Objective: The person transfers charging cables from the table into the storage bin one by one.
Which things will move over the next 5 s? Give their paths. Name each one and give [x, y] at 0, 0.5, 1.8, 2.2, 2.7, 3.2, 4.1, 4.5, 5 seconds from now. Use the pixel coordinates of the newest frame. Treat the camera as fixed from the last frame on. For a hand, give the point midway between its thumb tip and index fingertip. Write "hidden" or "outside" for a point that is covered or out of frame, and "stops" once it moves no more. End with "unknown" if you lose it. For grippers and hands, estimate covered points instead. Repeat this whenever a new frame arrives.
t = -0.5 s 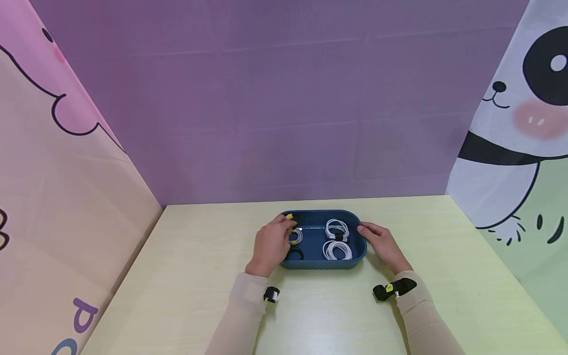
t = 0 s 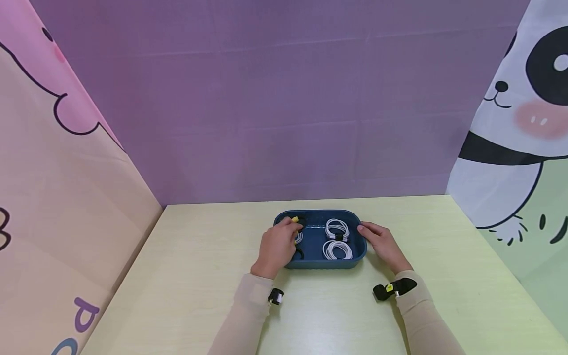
coiled black cable with yellow ties: [299, 222] [303, 224] [313, 232] [316, 235] [318, 238] [318, 241] stops
left hand: [292, 230] [296, 231] [304, 238] [306, 238] [308, 238] stops

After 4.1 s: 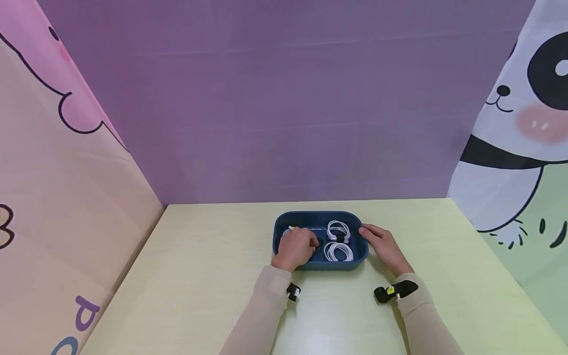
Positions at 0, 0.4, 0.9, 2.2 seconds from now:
left hand: [308, 244] [309, 244] [310, 242] [267, 222]

